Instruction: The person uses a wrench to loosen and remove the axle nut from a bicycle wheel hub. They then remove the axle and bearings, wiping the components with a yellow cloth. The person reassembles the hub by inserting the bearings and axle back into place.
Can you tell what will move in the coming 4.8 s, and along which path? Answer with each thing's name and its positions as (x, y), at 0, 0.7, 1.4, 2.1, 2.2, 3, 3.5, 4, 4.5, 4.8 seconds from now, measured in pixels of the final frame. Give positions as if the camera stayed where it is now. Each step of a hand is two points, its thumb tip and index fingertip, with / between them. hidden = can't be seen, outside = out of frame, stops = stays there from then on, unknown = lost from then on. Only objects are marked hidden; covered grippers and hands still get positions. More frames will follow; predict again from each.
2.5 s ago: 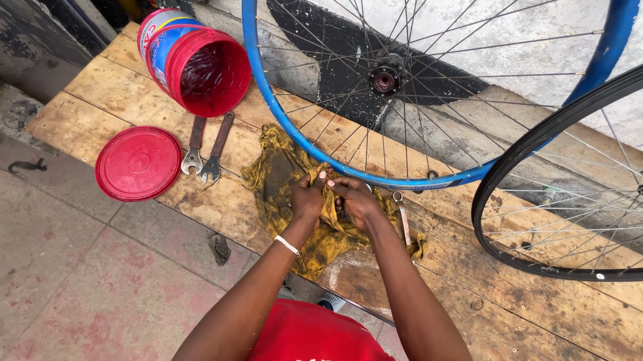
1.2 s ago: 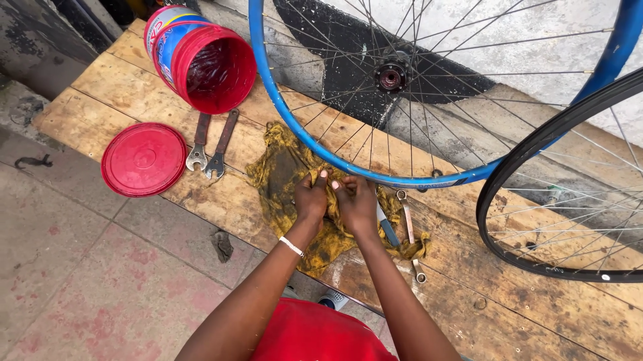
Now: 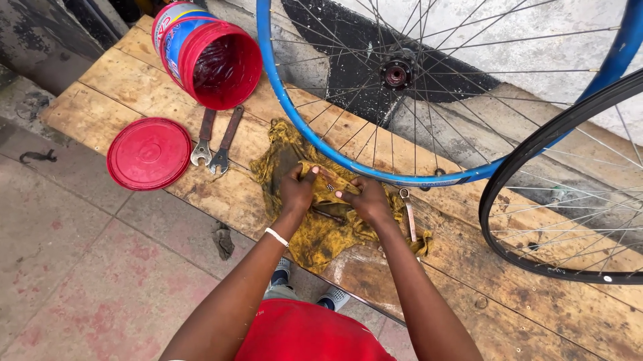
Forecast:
blue-rimmed bicycle wheel: (397, 72) (397, 72) (397, 72) (397, 72) (397, 72) (397, 72) (379, 66) (348, 30) (322, 78) (328, 90)
small ragged yellow cloth: (330, 188) (329, 182) (330, 172) (331, 168) (333, 169) (385, 191) (404, 205) (405, 174) (347, 121) (369, 132)
left hand: (311, 166)/(299, 165) (318, 162)/(305, 156) (325, 164)/(323, 156) (316, 152)/(306, 145) (318, 153)/(310, 143) (414, 99)/(383, 47) (386, 91)/(368, 45) (349, 64)/outside (321, 103)/(303, 40) (281, 132)/(287, 54)
right hand: (341, 193)/(353, 184) (343, 187)/(350, 182) (341, 185)/(349, 178) (355, 170)/(353, 171) (356, 171)/(356, 171) (395, 157)/(386, 169) (413, 182)/(415, 182) (409, 137)/(407, 148) (343, 142)/(351, 103) (337, 158)/(370, 114)

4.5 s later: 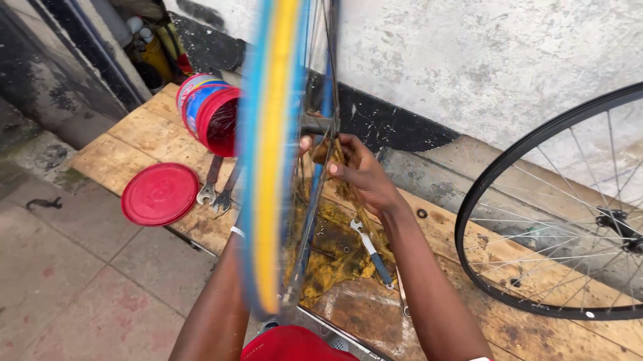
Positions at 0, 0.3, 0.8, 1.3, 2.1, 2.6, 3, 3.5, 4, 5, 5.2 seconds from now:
blue-rimmed bicycle wheel: (311, 124) (317, 134) (323, 131) (345, 114) (352, 107) stops
small ragged yellow cloth: (332, 156) (348, 164) (352, 152) (358, 134) (394, 188) (371, 209) stops
cone wrench with blue handle: (372, 251) (372, 251) (372, 251) (372, 251) (372, 251) (363, 232) (366, 230) (360, 151) (338, 107) (327, 78) (326, 80)
left hand: (308, 137)/(295, 94) (276, 156)/(283, 103) (118, 136)/(146, 127) (220, 79)/(206, 52) (320, 179)/(321, 176) (341, 211)/(343, 207) (342, 104)/(332, 85) (342, 98)/(344, 69) stops
right hand: (327, 169)/(333, 141) (321, 181)/(348, 148) (315, 157)/(357, 140) (326, 126)/(363, 126) (386, 191)/(396, 180) (364, 241)/(371, 237) (361, 245)/(378, 228) (360, 170)/(359, 171) (341, 132)/(333, 138) (344, 122)/(333, 129) (342, 124)/(334, 131)

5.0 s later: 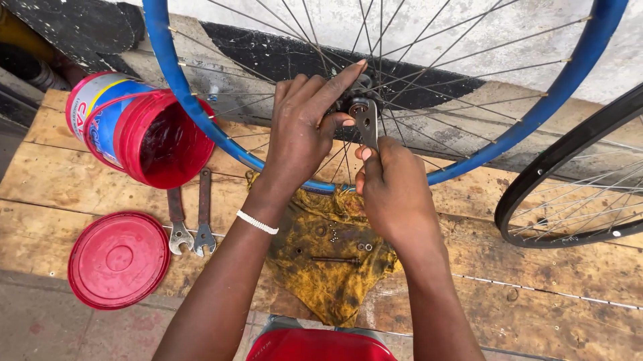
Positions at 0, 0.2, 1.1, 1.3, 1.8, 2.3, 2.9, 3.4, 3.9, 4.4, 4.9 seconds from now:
small ragged yellow cloth: (404, 219) (404, 219) (404, 219) (404, 219) (404, 219) (404, 219) (404, 219) (358, 215) (355, 218) (355, 231) (344, 213)
cone wrench with blue handle: (371, 140) (365, 140) (358, 232) (353, 269) (376, 305) (400, 283) (413, 347) stops
small dark metal hub ring: (359, 108) (359, 108) (339, 182) (328, 220) (308, 244) (307, 246) (315, 256) (308, 254) hidden hidden hidden
left hand: (358, 110)/(359, 63) (356, 108)/(358, 63) (335, 186)/(343, 177) (328, 225)/(331, 210) (317, 239)/(319, 233) (316, 242)/(316, 238) (317, 250)/(315, 239) (304, 247)/(307, 237) (368, 235)/(349, 195) (350, 215)/(344, 209) (341, 207)/(330, 198)
right hand: (373, 153)/(357, 165) (367, 154)/(355, 162) (356, 209)/(351, 199) (353, 242)/(349, 232) (367, 273)/(364, 255) (402, 248)/(401, 241) (329, 251)/(327, 245) (374, 218)/(371, 211) (369, 225)/(369, 216) (367, 212)/(365, 207) (356, 208)/(358, 206)

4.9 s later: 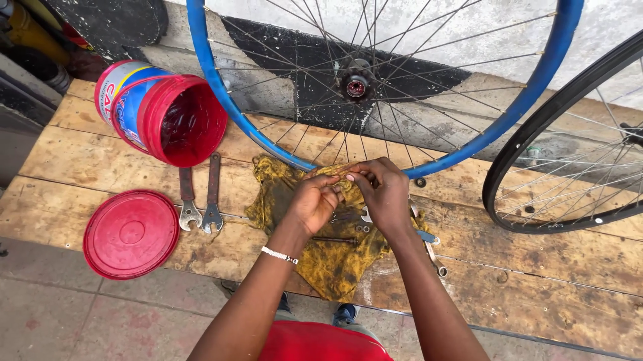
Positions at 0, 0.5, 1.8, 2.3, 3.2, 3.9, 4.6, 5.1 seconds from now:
small ragged yellow cloth: (342, 180) (326, 171) (331, 132) (333, 130) (337, 128) (337, 127) (339, 127) (332, 121)
left hand: (339, 179)/(329, 172) (319, 149)/(316, 153) (320, 95)/(325, 109) (318, 102)/(322, 112) (326, 100)/(330, 108) (319, 94)/(328, 104) (326, 102)/(331, 104) (337, 105)/(327, 118)
right hand: (352, 173)/(354, 170) (355, 170)/(345, 158) (358, 116)/(347, 104) (358, 114)/(350, 89) (364, 108)/(351, 95) (359, 126)/(340, 113) (356, 136)/(348, 130) (353, 138)/(347, 129)

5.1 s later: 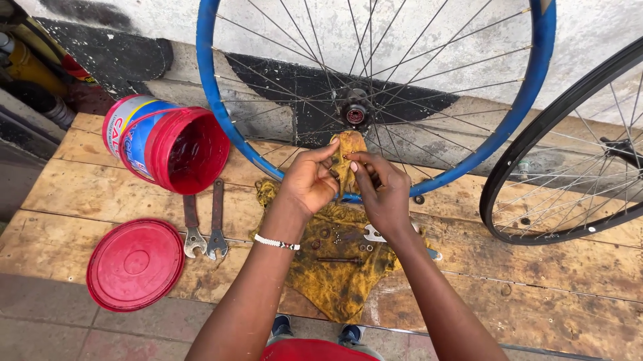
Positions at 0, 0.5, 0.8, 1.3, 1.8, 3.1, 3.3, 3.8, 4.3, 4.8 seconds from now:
small ragged yellow cloth: (348, 156) (340, 164) (339, 161) (339, 163) (341, 162) (298, 218) (297, 215) (292, 211) (308, 214) (326, 212)
left hand: (341, 134)/(331, 146) (326, 151)/(323, 153) (323, 142)/(325, 142) (314, 142)/(316, 142) (326, 139)/(334, 141) (292, 198)/(282, 202) (286, 195)/(283, 195) (282, 191)/(284, 191) (302, 189)/(307, 193) (324, 183)/(311, 185)
right hand: (357, 164)/(351, 157) (345, 177)/(336, 170) (342, 179)/(338, 173) (369, 147)/(364, 134) (356, 161)/(344, 157) (335, 198)/(336, 177) (329, 202)/(325, 193) (322, 199)/(322, 177) (334, 211)/(340, 184) (341, 196)/(352, 183)

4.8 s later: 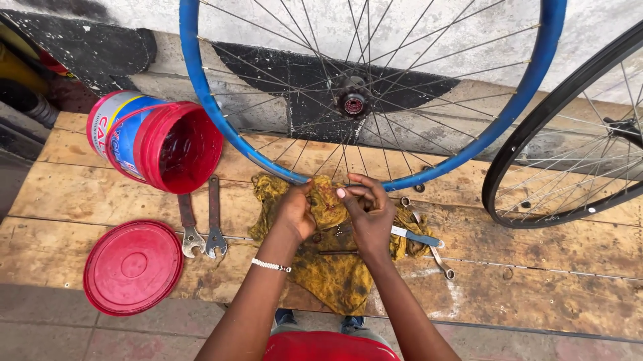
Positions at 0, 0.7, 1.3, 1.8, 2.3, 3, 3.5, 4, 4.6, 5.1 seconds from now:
small ragged yellow cloth: (325, 204) (334, 206) (320, 200) (324, 198) (326, 178) (337, 180) (327, 160) (313, 151) (319, 146) (333, 152)
left hand: (323, 174)/(309, 176) (346, 195)/(336, 184) (321, 188)/(314, 179) (331, 180)/(304, 176) (325, 165)/(315, 159) (344, 164)/(331, 162) (326, 141)/(316, 140) (312, 132)/(304, 135) (316, 126)/(320, 143) (326, 129)/(340, 135)
right hand: (341, 188)/(352, 174) (348, 190)/(356, 175) (427, 210)/(442, 183) (400, 217)/(400, 204) (399, 193)/(396, 187) (435, 223)/(441, 213) (412, 165)/(399, 149) (347, 132)/(353, 106) (339, 132)/(357, 104) (361, 141)/(355, 120)

